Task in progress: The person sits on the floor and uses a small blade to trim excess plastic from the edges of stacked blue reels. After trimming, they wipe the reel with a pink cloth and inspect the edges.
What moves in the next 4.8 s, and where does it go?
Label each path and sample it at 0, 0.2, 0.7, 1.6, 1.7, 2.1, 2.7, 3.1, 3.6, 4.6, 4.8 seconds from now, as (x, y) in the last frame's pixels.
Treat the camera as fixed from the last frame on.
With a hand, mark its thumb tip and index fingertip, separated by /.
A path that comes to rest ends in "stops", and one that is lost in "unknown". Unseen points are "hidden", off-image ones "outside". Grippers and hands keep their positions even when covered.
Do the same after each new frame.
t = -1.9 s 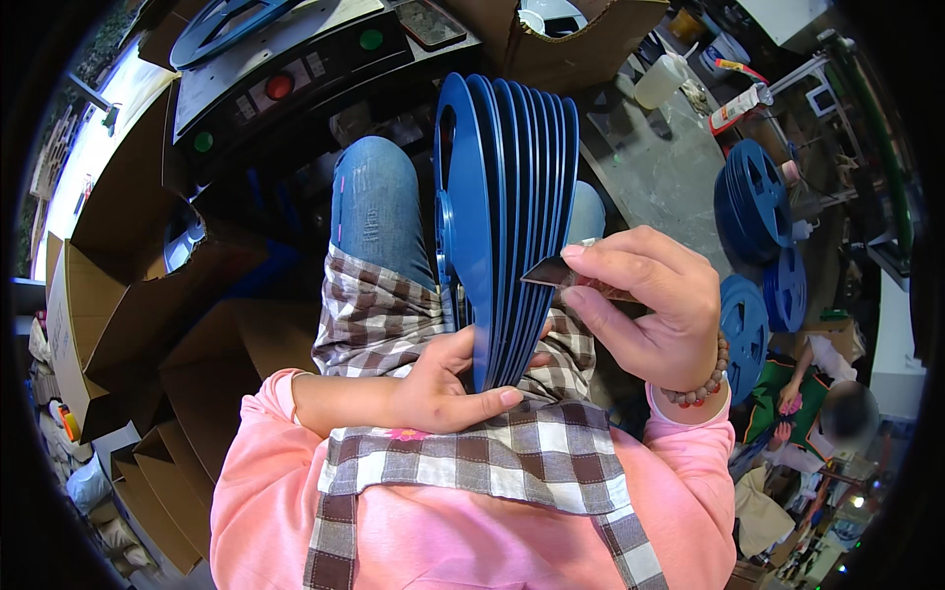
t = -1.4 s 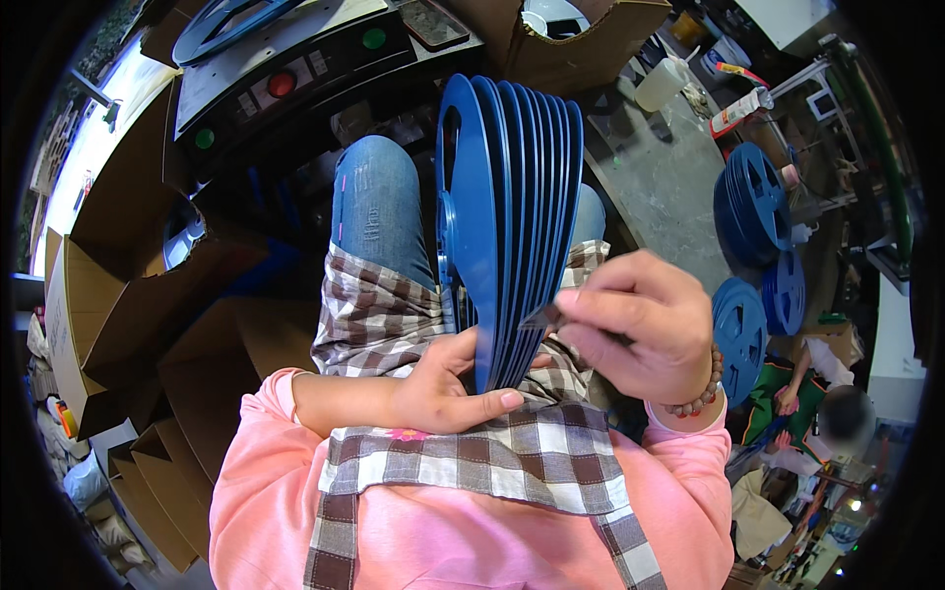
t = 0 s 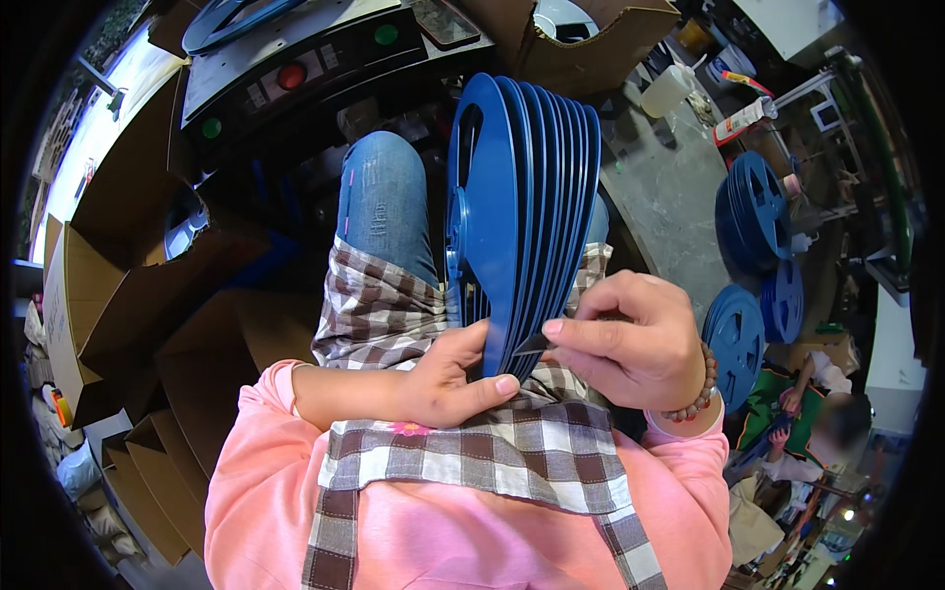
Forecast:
small metal blade: (533, 344) (558, 307) (551, 283) (558, 288) (556, 288) (562, 284) (565, 291) (558, 299) (564, 289) (552, 270) (540, 305)
left hand: (508, 385)/(537, 334) (506, 381)/(532, 306) (507, 385)/(534, 309) (506, 387)/(531, 311) (506, 387)/(532, 310) (507, 391)/(534, 315) (505, 384)/(526, 318) (505, 383)/(527, 316) (505, 381)/(525, 311) (508, 386)/(529, 300) (510, 385)/(530, 301)
right hand: (570, 338)/(563, 315) (581, 325)/(578, 293) (576, 296)/(573, 262) (583, 301)/(584, 268) (582, 300)/(583, 267) (587, 299)/(586, 267) (586, 304)/(587, 272) (582, 311)/(581, 280) (586, 303)/(585, 273) (579, 286)/(578, 251) (570, 319)/(566, 288)

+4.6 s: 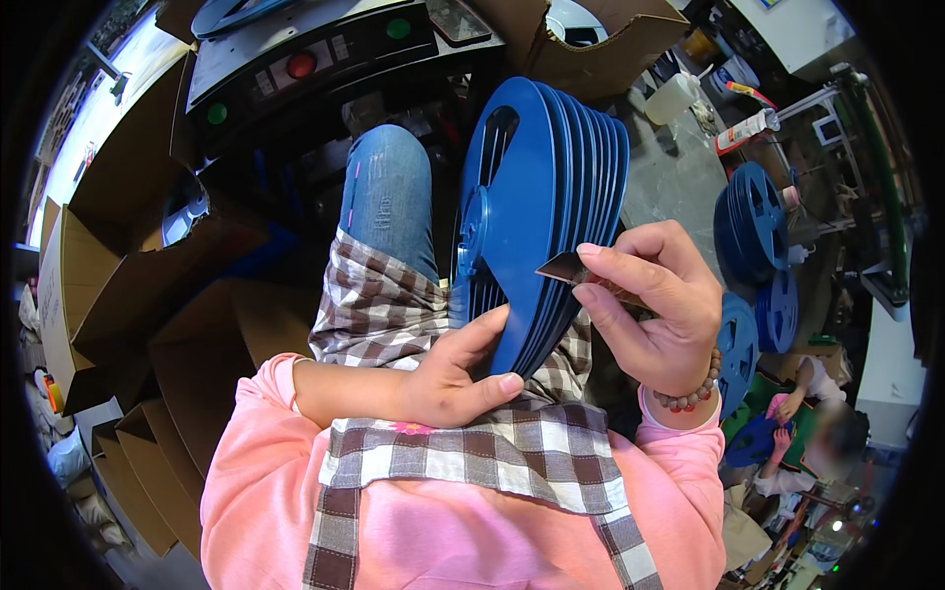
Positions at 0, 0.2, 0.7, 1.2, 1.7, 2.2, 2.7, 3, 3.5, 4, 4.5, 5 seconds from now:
stack of blue plastic reels: (539, 221) (540, 221) (524, 219) (401, 229) (456, 217) (521, 224) (527, 228) (530, 224) (531, 225) (514, 239) (513, 246) (566, 263)
small metal blade: (563, 268) (549, 303) (606, 328) (582, 229) (620, 222) (648, 193) (648, 206) (648, 189) (647, 179) (626, 181) (668, 233) (699, 256)
left hand: (511, 384)/(535, 298) (513, 383)/(535, 299) (481, 382)/(501, 306) (282, 306)/(295, 295) (355, 294)/(365, 286) (424, 361)/(411, 365) unknown
right hand: (588, 285)/(590, 251) (577, 318)/(576, 286) (604, 343)/(617, 297) (554, 237)/(558, 216) (595, 230)/(575, 214) (620, 207)/(613, 190) (620, 215)/(611, 195) (623, 200)/(614, 182) (622, 194)/(611, 176) (604, 189)/(592, 181) (680, 216)/(663, 210) (704, 250)/(698, 236)

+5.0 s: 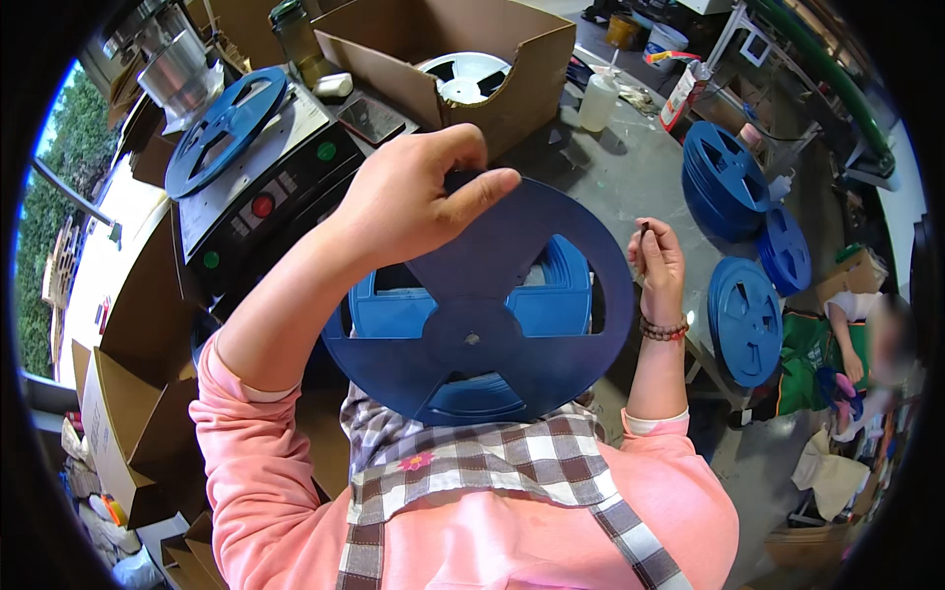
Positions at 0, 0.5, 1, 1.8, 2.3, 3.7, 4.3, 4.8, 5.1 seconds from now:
stack of blue plastic reels: (477, 310) (447, 324) (480, 301) (370, 304) (372, 324) (466, 306) (470, 301) (461, 302) (455, 307)
small metal blade: (642, 243) (631, 244) (619, 244) (561, 346) hidden hidden hidden hidden (732, 316)
pink cloth pad: hidden hidden hidden hidden hidden (809, 295) (631, 425) (641, 386) (679, 325)
left hand: (497, 176)/(461, 179) (450, 191)/(418, 215) (419, 187)/(386, 211) (289, 194)/(295, 183) (294, 205)/(295, 207) (362, 212)/(358, 225) (367, 214)/(361, 229) (361, 216)/(354, 232) (354, 219)/(348, 235)
right hand: (644, 236)/(634, 226) (495, 274)/(489, 271) (623, 245)/(616, 242) (561, 354)/(561, 355) (511, 326)/(512, 319) (754, 302)/(753, 311) (666, 373)/(667, 376) (658, 369)/(658, 371) (705, 323)/(719, 330)

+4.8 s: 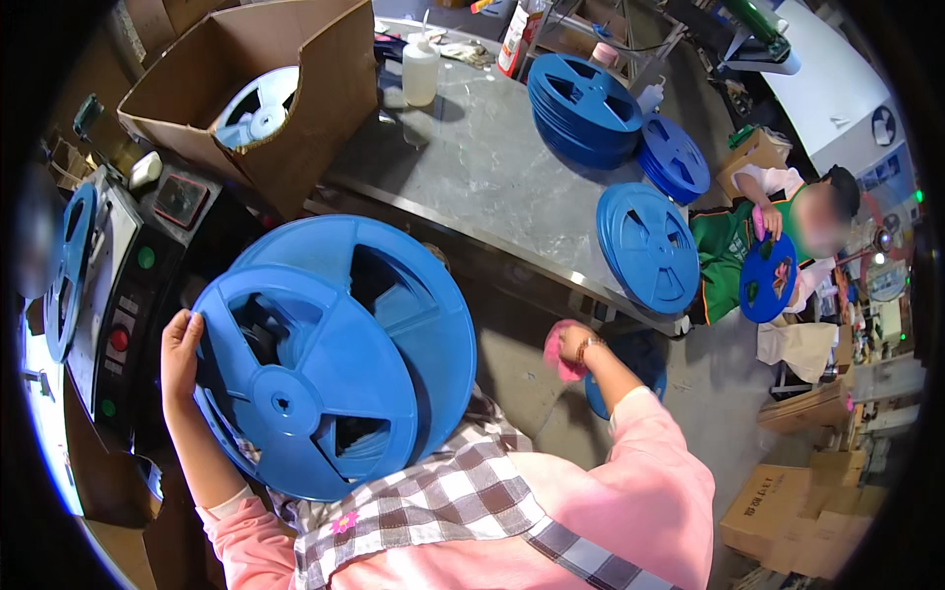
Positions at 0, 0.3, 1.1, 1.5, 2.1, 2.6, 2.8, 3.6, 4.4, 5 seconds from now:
stack of blue plastic reels: (328, 358) (325, 365) (328, 364) (326, 364) (323, 368) (324, 364) (318, 366) (317, 366) (322, 368) (289, 394)
small metal blade: hidden (632, 259) hidden hidden (446, 225) (544, 264) (575, 277) hidden hidden (499, 243)
pink cloth pad: (563, 348) (574, 286) (586, 245) (517, 207) (437, 211) (542, 326) (573, 253) (563, 236) (507, 196) (507, 196)
left hand: (198, 318)/(201, 336) (194, 323)/(198, 341) (193, 325)/(197, 342) (201, 320)/(206, 338) (194, 332)/(195, 351) (192, 331)/(193, 351) (186, 332)/(191, 348) (184, 335)/(189, 350) (192, 333)/(194, 348) (182, 334)/(190, 330)
right hand: (573, 327)/(574, 327) (602, 277)/(621, 279) (614, 205)/(589, 195) (590, 214)/(586, 217) (435, 235)/(452, 198) (546, 327)/(556, 309) (563, 281)/(575, 266) (588, 214)/(566, 203) (543, 227)/(537, 230) (475, 222)/(457, 209)

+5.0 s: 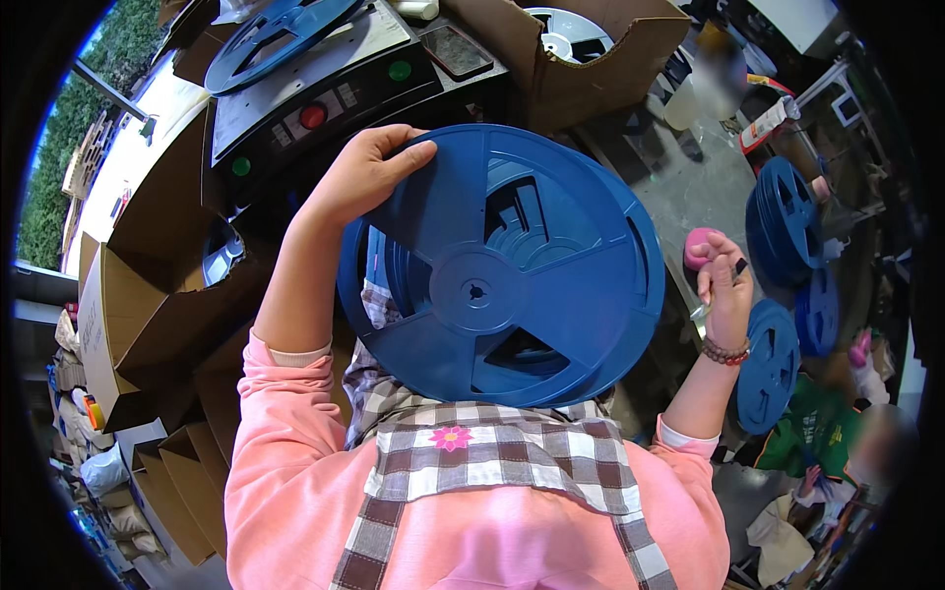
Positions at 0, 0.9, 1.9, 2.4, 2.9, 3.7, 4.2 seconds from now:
stack of blue plastic reels: (495, 271) (495, 275) (501, 274) (495, 284) (483, 287) (484, 278) (484, 279)
small metal blade: (725, 283) hidden hidden hidden hidden (688, 239) hidden
left hand: (434, 147)/(434, 151) (478, 158)/(476, 152) (454, 123)/(488, 131) (408, 138)/(441, 158) (390, 150)/(426, 164) (396, 135)/(420, 153) (391, 145)/(412, 157)
right hand: (724, 257)/(710, 238) (621, 229)/(608, 229) (604, 238)/(614, 213) (611, 206)/(580, 195) (528, 233)/(520, 219) (701, 189)/(678, 188) (563, 218)/(553, 210)

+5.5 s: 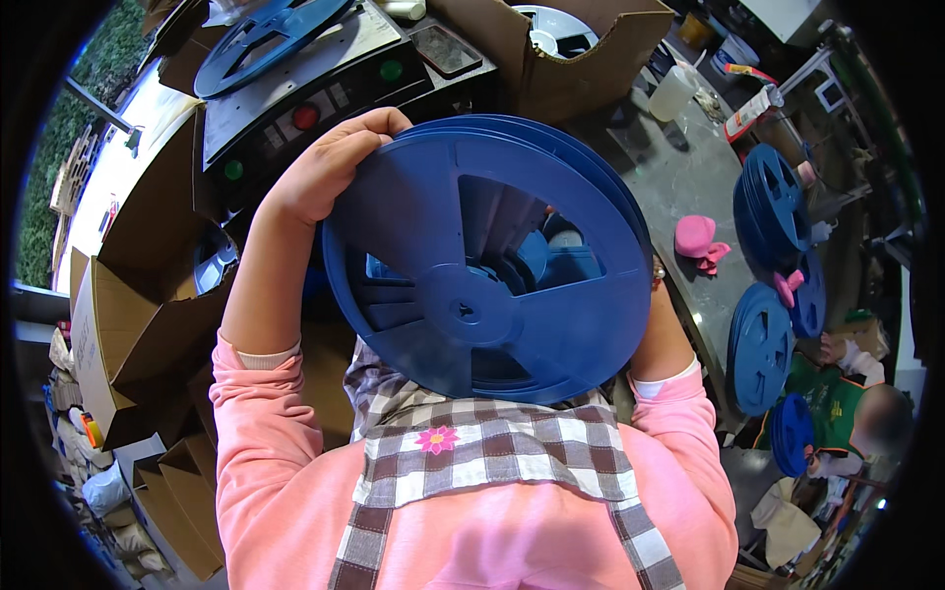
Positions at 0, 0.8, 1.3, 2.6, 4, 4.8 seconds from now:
stack of blue plastic reels: (483, 268) (482, 269) (478, 269) (477, 271) (472, 269) (462, 249)
small metal blade: hidden hidden hidden (645, 164) (621, 196) (663, 224)
right hand: (574, 211)/(564, 201) (601, 193)/(598, 193) (579, 206)/(566, 195) (650, 156)/(632, 161) (618, 175)/(608, 180) (678, 199)/(669, 202)

